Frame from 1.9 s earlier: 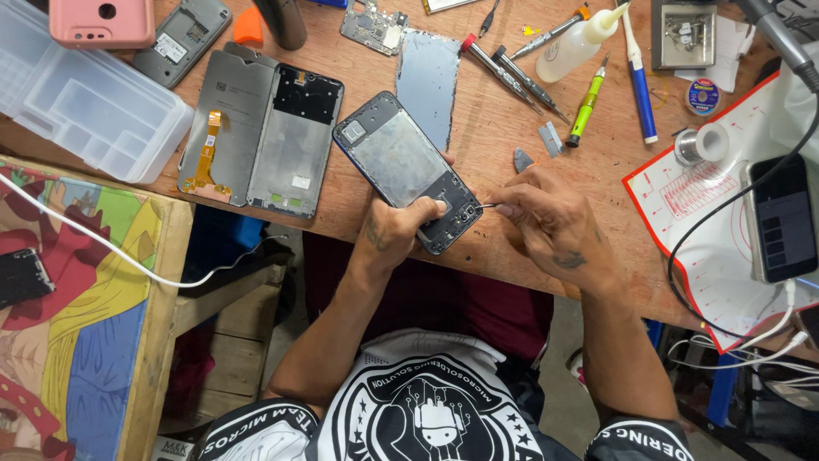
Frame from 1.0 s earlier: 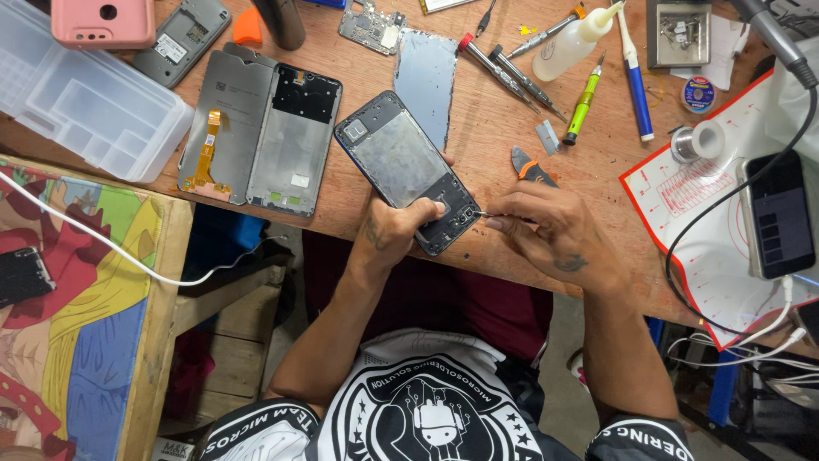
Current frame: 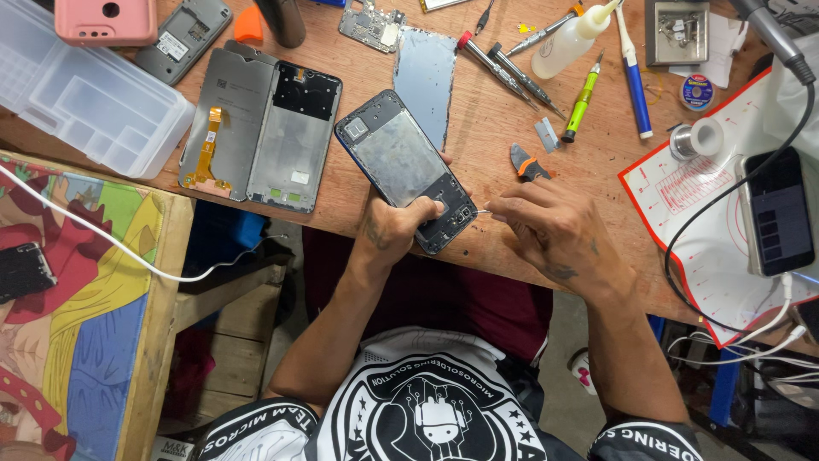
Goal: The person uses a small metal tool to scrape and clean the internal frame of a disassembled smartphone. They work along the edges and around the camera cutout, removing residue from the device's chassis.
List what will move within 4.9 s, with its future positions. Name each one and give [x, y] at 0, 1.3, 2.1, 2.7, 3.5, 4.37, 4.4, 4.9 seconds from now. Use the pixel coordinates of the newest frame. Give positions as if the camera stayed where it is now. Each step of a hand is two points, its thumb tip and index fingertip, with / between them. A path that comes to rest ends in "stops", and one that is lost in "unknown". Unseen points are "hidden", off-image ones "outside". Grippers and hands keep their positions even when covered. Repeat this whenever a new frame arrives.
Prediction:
thin metal scraping tool: [484, 210] [490, 204] [468, 204] hidden hidden [482, 199] stops
right hand: [506, 229]/[494, 207] [498, 210]/[497, 197] [479, 209]/[484, 201] [503, 204]/[490, 198] [508, 222]/[499, 201] [507, 218]/[490, 201] [507, 218]/[490, 201] [497, 210]/[488, 195]

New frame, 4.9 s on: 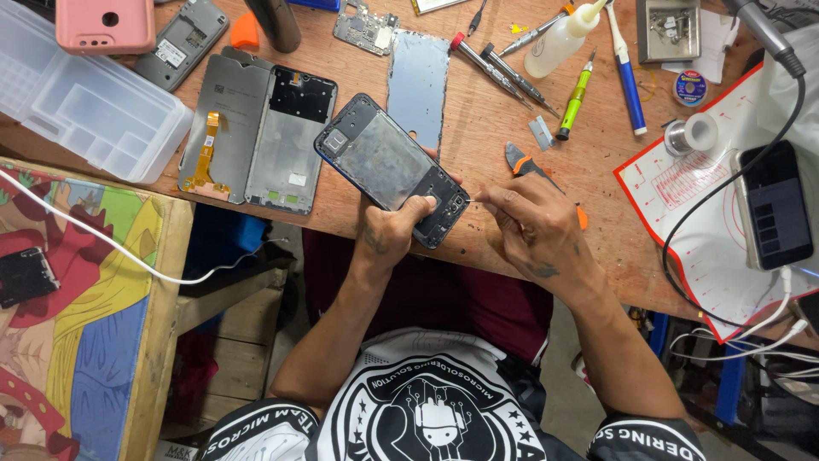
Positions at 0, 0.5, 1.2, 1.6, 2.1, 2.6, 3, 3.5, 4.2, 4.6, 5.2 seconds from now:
right hand: [492, 209]/[483, 194] [486, 224]/[482, 196] [482, 215]/[489, 207] [485, 207]/[481, 195] [495, 210]/[485, 189] [497, 223]/[482, 200] [493, 223]/[474, 201] [487, 213]/[480, 189] [504, 225]/[478, 193] stops

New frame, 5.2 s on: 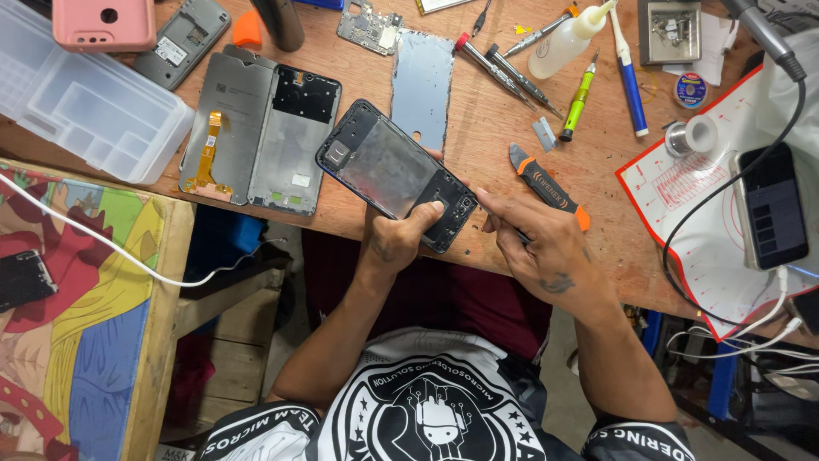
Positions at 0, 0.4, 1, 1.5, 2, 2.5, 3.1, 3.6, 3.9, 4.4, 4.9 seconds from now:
thin metal scraping tool: [471, 188] [470, 188] [469, 182] [483, 196] hidden hidden [474, 220] [470, 221] [468, 222] [464, 224] [450, 227]
left hand: [437, 207]/[437, 156] [440, 206]/[436, 153] [440, 201]/[437, 157] [432, 203]/[432, 158] [428, 204]/[429, 154] [425, 201]/[436, 157] [415, 205]/[445, 161] [413, 199]/[443, 164] [419, 196]/[446, 182] [416, 196]/[433, 161] [417, 199]/[417, 155]
right hand: [501, 227]/[477, 187] [487, 223]/[474, 187] [474, 209]/[473, 176] [491, 203]/[485, 195] [519, 207]/[509, 205] [513, 222]/[492, 192] [494, 219]/[480, 217] [492, 231]/[459, 225] [481, 238]/[452, 231] [483, 235]/[472, 218] [474, 245]/[459, 225]

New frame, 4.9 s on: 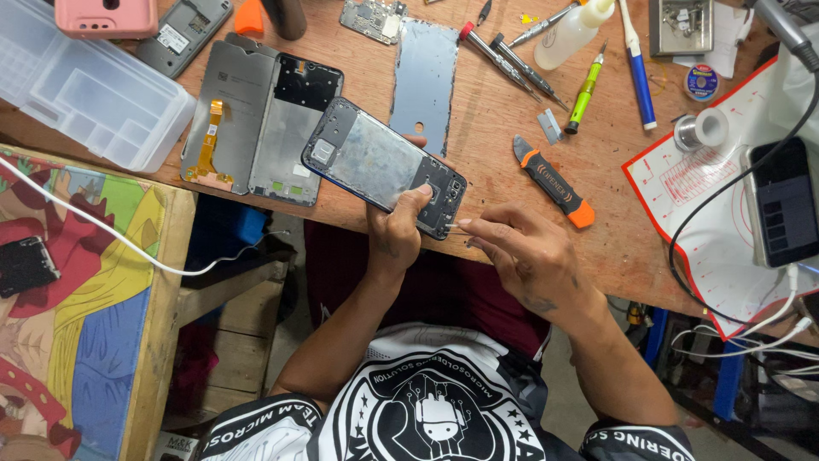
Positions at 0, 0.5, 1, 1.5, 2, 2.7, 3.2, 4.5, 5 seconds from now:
left hand: [420, 195]/[420, 150] [416, 200]/[429, 154] [416, 193]/[437, 157] [412, 192]/[426, 157] [416, 193]/[424, 155] [419, 193]/[423, 145] [420, 189]/[426, 147] [420, 190]/[423, 142] [420, 190]/[417, 140]
right hand: [477, 243]/[462, 222] [484, 244]/[457, 232] [482, 241]/[452, 228] [468, 234]/[456, 221] [464, 233]/[466, 219] [470, 226]/[465, 217] [472, 230]/[467, 218] [466, 241]/[464, 230] [474, 234]/[478, 220]

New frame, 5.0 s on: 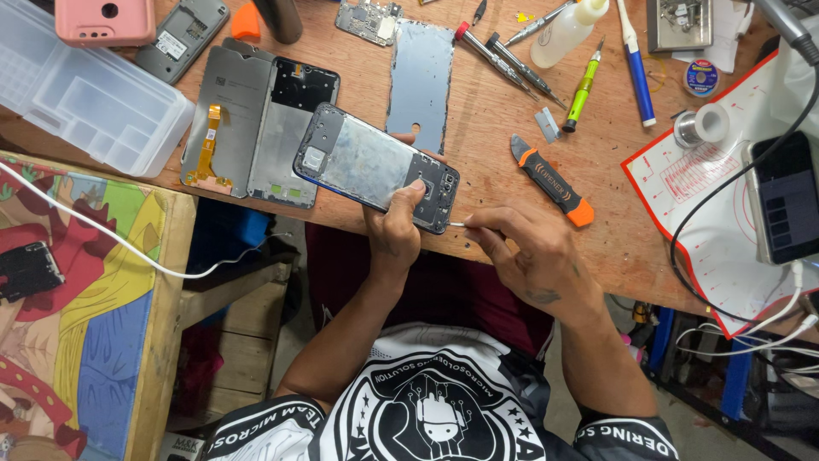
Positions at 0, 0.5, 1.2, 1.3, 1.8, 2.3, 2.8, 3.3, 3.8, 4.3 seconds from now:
black smartphone chassis: [376, 168] [372, 168] [376, 171] [376, 171] [377, 174] [389, 183] [393, 202] [397, 219] [395, 245] [393, 238]
thin metal scraping tool: [458, 224] [445, 229] [454, 229] [456, 230] [471, 243] [493, 245] [514, 248] [535, 250] [519, 277] [477, 256]
left hand: [414, 191]/[412, 142] [410, 194]/[409, 143] [416, 193]/[411, 141] [416, 194]/[408, 138] [389, 179]/[410, 135] [428, 201]/[402, 138] [428, 213]/[379, 151] [415, 229]/[370, 177] [408, 255]/[372, 222] [406, 249]/[373, 213]
right hand: [469, 234]/[473, 220] [465, 237]/[455, 227] [451, 241]/[460, 232] [457, 243]/[458, 225] [487, 243]/[480, 237] [511, 230]/[490, 225] [520, 208]/[509, 184] [548, 265]/[532, 197] [495, 261]/[491, 238] [476, 268]/[482, 259]

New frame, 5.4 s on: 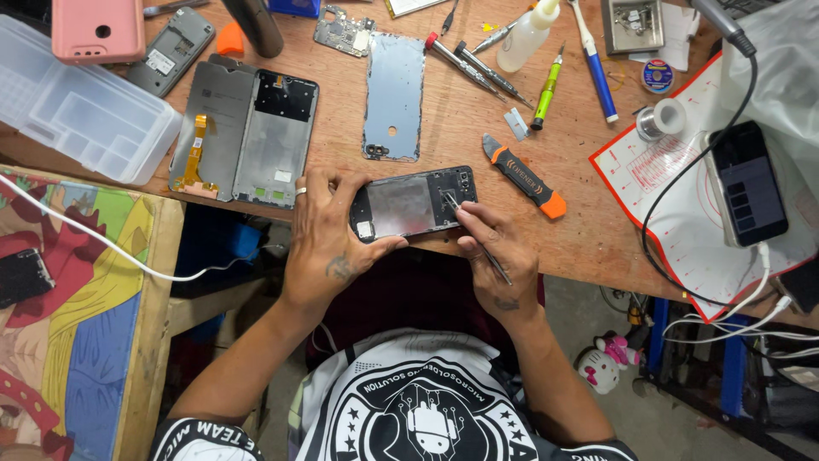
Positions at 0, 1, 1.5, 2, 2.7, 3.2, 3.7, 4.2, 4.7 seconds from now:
thin metal scraping tool: [479, 239] [500, 255] [496, 257] [494, 252] [494, 248] [491, 251] [495, 249] [488, 239] [494, 241]
left hand: [410, 245]/[363, 179] [471, 236]/[462, 167] stops
right hand: [460, 234]/[462, 210] [493, 244]/[505, 252] [486, 245]/[500, 255] [488, 242]/[497, 251] [487, 238]/[497, 248] [484, 244]/[495, 252] [488, 240]/[498, 249] [478, 231]/[488, 239] [487, 233]/[496, 243]

